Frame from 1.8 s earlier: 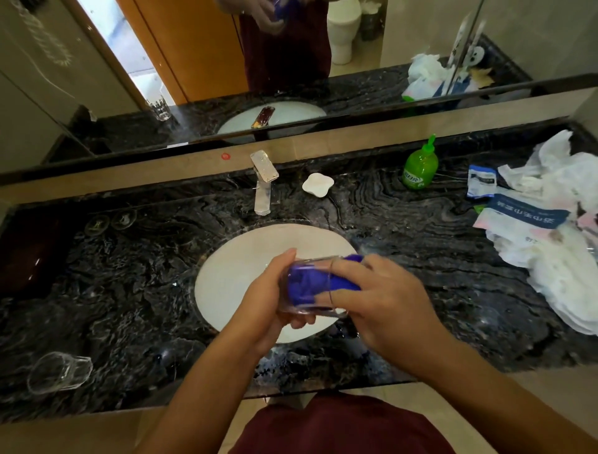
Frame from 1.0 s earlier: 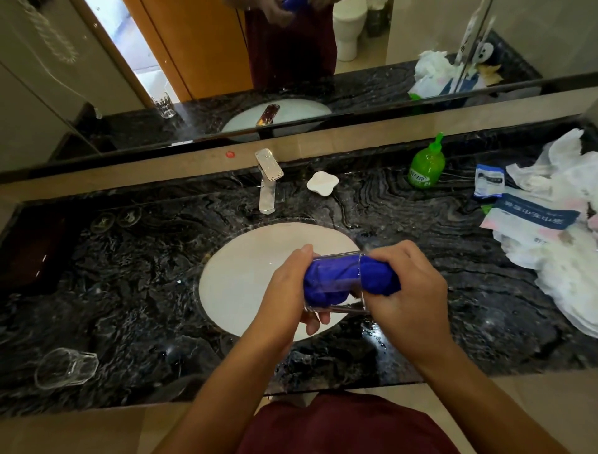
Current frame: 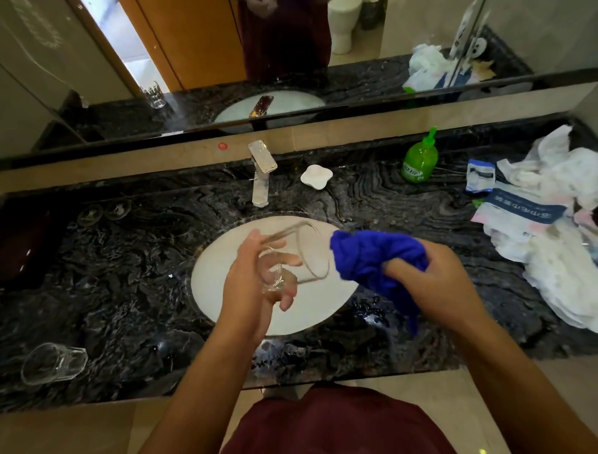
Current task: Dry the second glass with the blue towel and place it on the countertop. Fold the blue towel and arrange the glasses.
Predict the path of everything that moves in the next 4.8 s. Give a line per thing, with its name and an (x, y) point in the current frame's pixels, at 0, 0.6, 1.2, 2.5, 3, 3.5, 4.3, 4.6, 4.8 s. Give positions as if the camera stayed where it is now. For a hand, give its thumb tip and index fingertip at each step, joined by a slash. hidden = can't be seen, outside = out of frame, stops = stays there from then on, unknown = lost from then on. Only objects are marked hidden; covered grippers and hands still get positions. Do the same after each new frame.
blue towel: (378, 264) (351, 231) (368, 230) (311, 265) (256, 274) (213, 283) (165, 306) (159, 308) (158, 308)
clear drinking glass: (293, 256) (311, 258) (345, 246) (293, 214) (219, 271) (133, 338) (98, 366) (97, 364) (105, 362)
left hand: (259, 232)/(287, 245) (292, 252)/(325, 253) (311, 241)/(342, 250) (261, 211)/(286, 226) (219, 268)/(227, 285) (139, 341)/(142, 352) (111, 364)/(105, 375) (110, 364)/(101, 377) (119, 369)/(110, 371)
right hand: (381, 265)/(386, 270) (320, 288)/(348, 236) (349, 257)/(361, 219) (320, 236)/(298, 236) (256, 251)/(253, 260) (207, 261)/(215, 266) (162, 291)/(164, 294) (162, 291)/(154, 297) (161, 291)/(154, 296)

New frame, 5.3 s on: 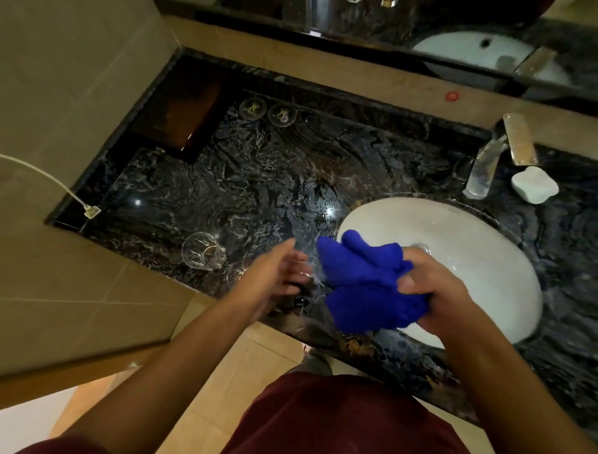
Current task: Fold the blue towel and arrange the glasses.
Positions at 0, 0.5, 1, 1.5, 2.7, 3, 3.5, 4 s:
blue towel: (369, 283) (357, 291) (363, 318) (339, 272) (272, 232) (270, 231) (277, 233) (277, 233)
left hand: (296, 241)/(311, 256) (292, 237)/(336, 253) (329, 281)/(324, 281) (291, 240)/(300, 218) (229, 218)/(239, 204) (223, 212)/(231, 198) (206, 274)/(221, 229) (212, 274)/(217, 232)
right hand: (402, 285)/(388, 285) (378, 293)/(371, 272) (386, 320)/(381, 306) (379, 274)/(361, 254) (301, 251)/(308, 236) (301, 257)/(309, 235) (232, 304)/(243, 250) (234, 298)/(244, 260)

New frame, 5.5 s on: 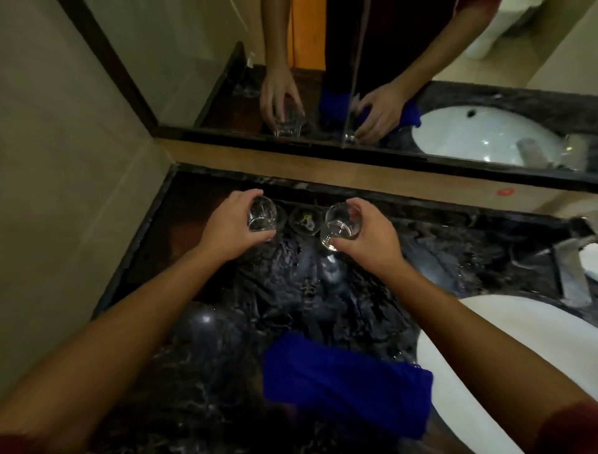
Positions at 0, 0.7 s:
clear drinking glass: (341, 226) (309, 211)
clear faceted drinking glass: (262, 216) (266, 204)
left hand: (274, 235)/(259, 192) (275, 221)/(263, 183)
right hand: (327, 241)/(346, 203) (297, 219)/(312, 187)

